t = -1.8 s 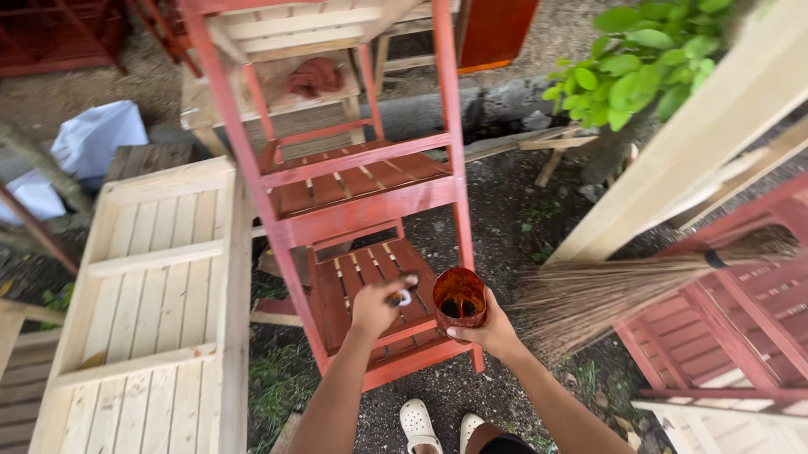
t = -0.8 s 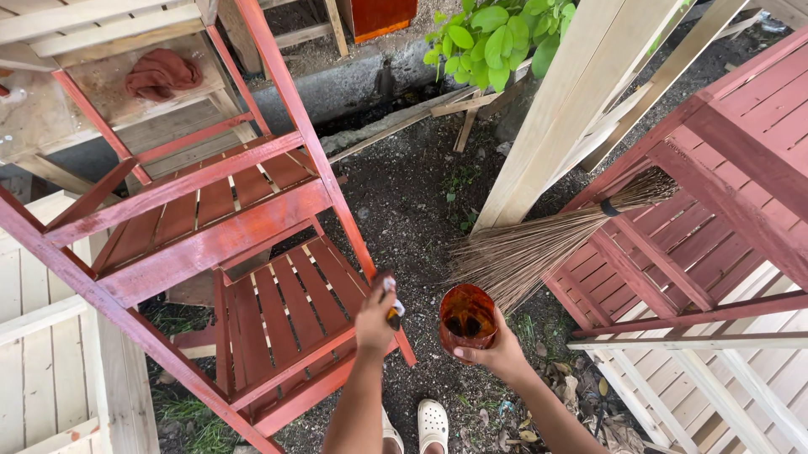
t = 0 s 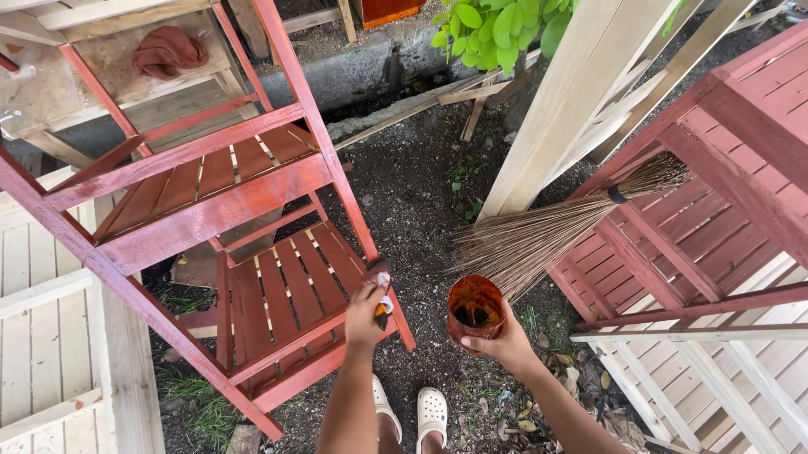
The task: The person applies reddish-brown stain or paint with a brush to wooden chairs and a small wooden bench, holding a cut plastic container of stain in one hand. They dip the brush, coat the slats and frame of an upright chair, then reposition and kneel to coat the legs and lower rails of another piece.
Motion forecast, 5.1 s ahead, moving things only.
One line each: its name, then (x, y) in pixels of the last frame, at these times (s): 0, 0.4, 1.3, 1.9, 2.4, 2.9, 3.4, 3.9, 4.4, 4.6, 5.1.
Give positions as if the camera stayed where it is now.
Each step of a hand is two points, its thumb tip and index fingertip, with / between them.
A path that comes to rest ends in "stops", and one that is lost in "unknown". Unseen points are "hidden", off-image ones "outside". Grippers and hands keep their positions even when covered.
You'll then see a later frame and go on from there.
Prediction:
paintbrush with orange and black handle wrapped in white cloth: (381, 298) (357, 313) outside outside (84, 197) (185, 101) outside outside outside outside outside
cut plastic container of stain: (476, 311) (446, 321) outside (22, 374) (181, 190) (252, 110) outside outside (373, 8) (380, 12) (375, 40)
left hand: (383, 300)/(388, 277) (371, 312)/(364, 302) outside outside (48, 190)/(55, 186) (202, 93)/(198, 98) outside outside outside outside outside
right hand: (464, 342)/(482, 294) (440, 358)/(458, 306) outside/(39, 437) outside/(38, 336) (164, 240)/(195, 160) (243, 153)/(270, 78) (286, 28)/outside (319, 22)/outside (360, 33)/outside (369, 36)/outside (367, 65)/(378, 28)

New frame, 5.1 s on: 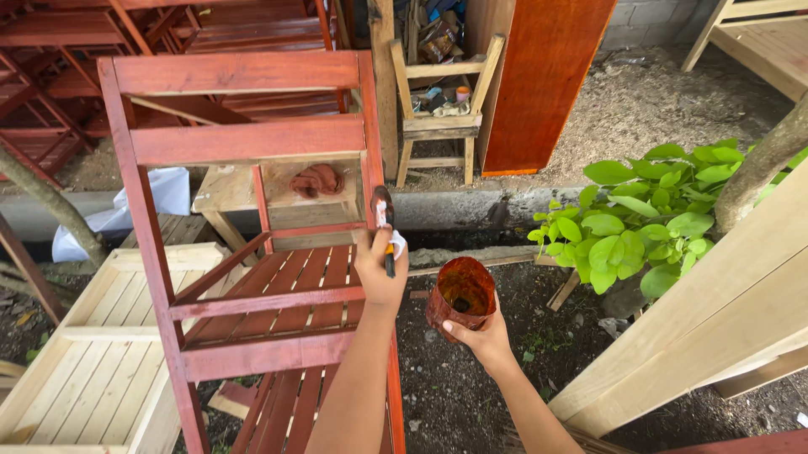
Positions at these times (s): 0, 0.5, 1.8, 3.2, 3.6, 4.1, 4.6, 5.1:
paintbrush with orange and black handle wrapped in white cloth: (388, 232) (402, 364) (371, 329) (293, 279) (298, 265) (94, 301) (277, 409) outside
cut plastic container of stain: (462, 296) (478, 335) (462, 337) (426, 375) (411, 372) (371, 395) (390, 415) outside
left hand: (399, 242)/(391, 227) (413, 360)/(404, 352) (368, 340)/(382, 337) (316, 262)/(307, 266) (316, 257)/(309, 263) (156, 287)/(141, 282) (308, 416)/(305, 395) outside/(56, 452)
right hand: (445, 324)/(470, 282) (463, 363)/(485, 319) (444, 355)/(467, 312) (415, 401)/(435, 355) (399, 400)/(425, 354) (361, 420)/(393, 377) (375, 437)/(409, 400) outside/(262, 423)

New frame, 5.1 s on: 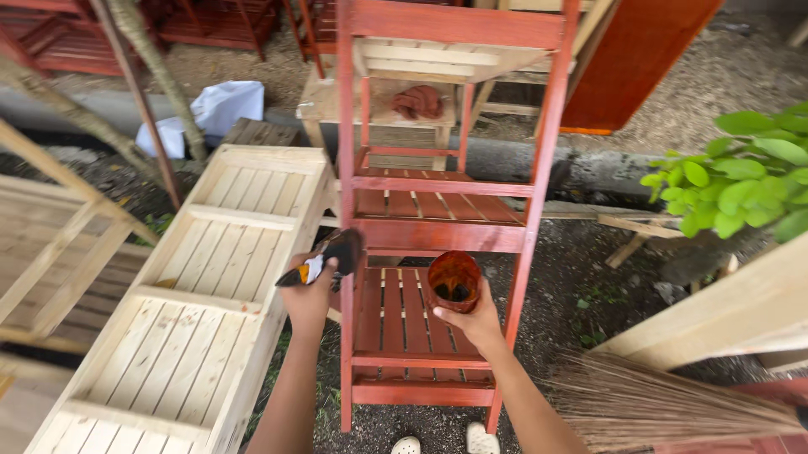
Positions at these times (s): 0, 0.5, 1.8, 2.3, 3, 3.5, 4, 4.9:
paintbrush with orange and black handle wrapped in white cloth: (321, 262) (360, 263) (146, 358) (163, 377) (164, 386) stops
cut plastic container of stain: (454, 282) (390, 281) (188, 358) (187, 371) (189, 378) stops
red-stained three-tier slatted wooden rack: (436, 208) (436, 208) (436, 208) (436, 208) (436, 208) (436, 208) (435, 201) (435, 239)
left hand: (336, 262)/(326, 258) (374, 275)/(359, 259) (91, 337)/(99, 338) (108, 351)/(115, 351) (196, 265)/(170, 257) (370, 209)/(373, 204) (363, 181)/(392, 180) (343, 279)/(385, 263)
right hand: (438, 312)/(462, 272) (381, 316)/(390, 261) (119, 385)/(135, 326) (150, 379)/(174, 336) (243, 267)/(250, 253) (464, 197)/(453, 204) (526, 191)/(489, 193) (513, 290)/(484, 275)

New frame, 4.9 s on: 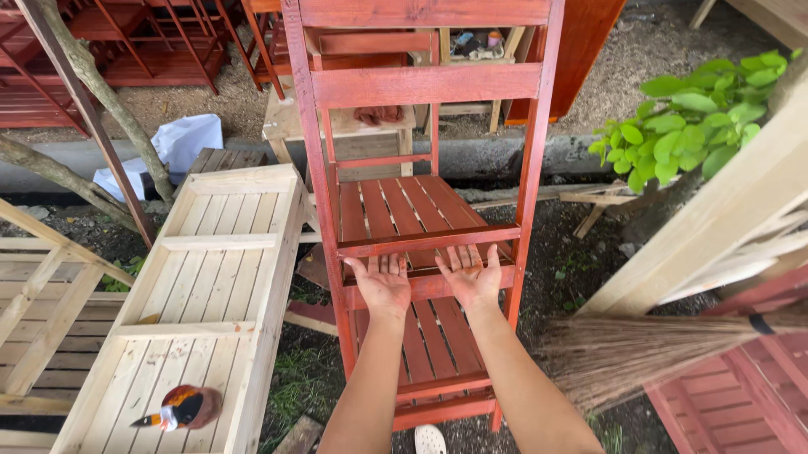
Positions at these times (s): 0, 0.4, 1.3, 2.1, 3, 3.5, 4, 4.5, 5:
paintbrush with orange and black handle wrapped in white cloth: (169, 415) (169, 415) (169, 415) (169, 415) (169, 415) (173, 413) (178, 415) outside outside
cut plastic container of stain: (192, 406) (192, 406) (192, 406) (192, 406) (192, 406) (197, 402) (201, 401) outside outside
red-stained three-tier slatted wooden rack: (417, 227) (420, 260) (439, 350) (444, 395) (440, 341) stops
left hand: (341, 256)/(376, 242) (348, 341)/(384, 314) outside/(404, 451) outside outside (191, 416)/(122, 418) (190, 409)/(141, 411) outside outside
right hand: (497, 243)/(469, 238) (517, 320)/(482, 304) outside/(504, 436) outside outside outside outside/(240, 446) outside outside

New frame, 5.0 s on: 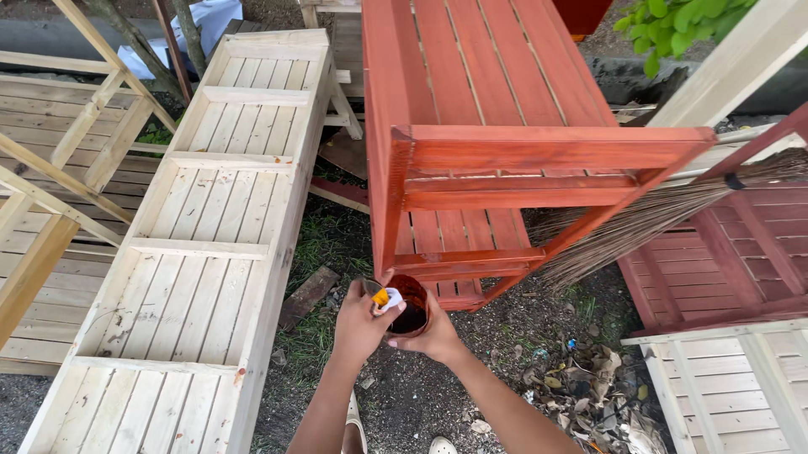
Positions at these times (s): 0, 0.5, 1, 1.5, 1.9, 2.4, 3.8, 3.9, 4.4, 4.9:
paintbrush with orange and black handle wrapped in white cloth: (388, 300) (501, 338) (504, 335) (405, 290) (427, 258) (427, 258) (423, 271) (453, 266) (513, 261) (466, 271)
cut plastic container of stain: (405, 306) (488, 314) (495, 313) (519, 315) (523, 330) (530, 323) (555, 345) (559, 347) (594, 354) (578, 343)
left hand: (402, 310)/(390, 277) (506, 352)/(524, 334) (519, 353)/(533, 328) (411, 288)/(402, 288) (441, 257)/(431, 246) (439, 257)/(431, 247) (434, 268)/(428, 263) (461, 262)/(453, 250) (535, 251)/(524, 256) (484, 267)/(474, 261)
right hand: (393, 347)/(402, 290) (495, 366)/(499, 300) (506, 356)/(515, 301) (511, 339)/(535, 302) (518, 350)/(539, 312) (528, 344)/(548, 304) (549, 363)/(571, 327) (556, 363)/(577, 328) (601, 375)/(614, 334) (584, 365)/(595, 323)

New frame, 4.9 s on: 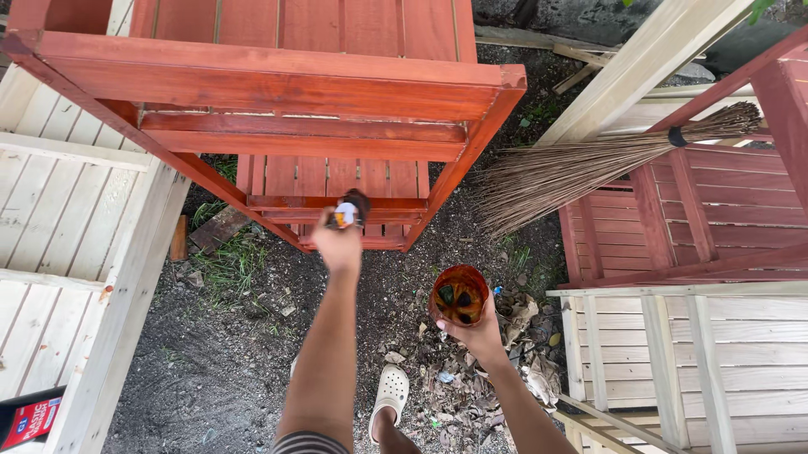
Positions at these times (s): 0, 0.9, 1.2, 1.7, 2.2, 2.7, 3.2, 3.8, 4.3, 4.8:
paintbrush with orange and black handle wrapped in white cloth: (345, 213) (273, 231) (308, 229) (407, 234) (403, 235) (298, 235) (279, 268) (348, 283) (288, 307) (240, 332)
cut plastic container of stain: (458, 298) (407, 317) (423, 319) (459, 327) (463, 332) (431, 316) (422, 313) (412, 326) (328, 316) (274, 321)
left hand: (355, 211)/(344, 203) (278, 232)/(279, 222) (316, 230)/(319, 220) (414, 230)/(410, 219) (412, 228)/(405, 224) (301, 228)/(294, 227) (287, 270)/(282, 254) (356, 290)/(359, 274) (292, 325)/(296, 305) (246, 355)/(247, 324)
right hand: (438, 322)/(465, 282) (387, 340)/(412, 298) (405, 343)/(430, 302) (439, 349)/(468, 313) (442, 353)/(471, 318) (412, 340)/(438, 300) (404, 338)/(428, 295) (389, 352)/(426, 312) (296, 351)/(346, 297) (240, 364)/(283, 294)

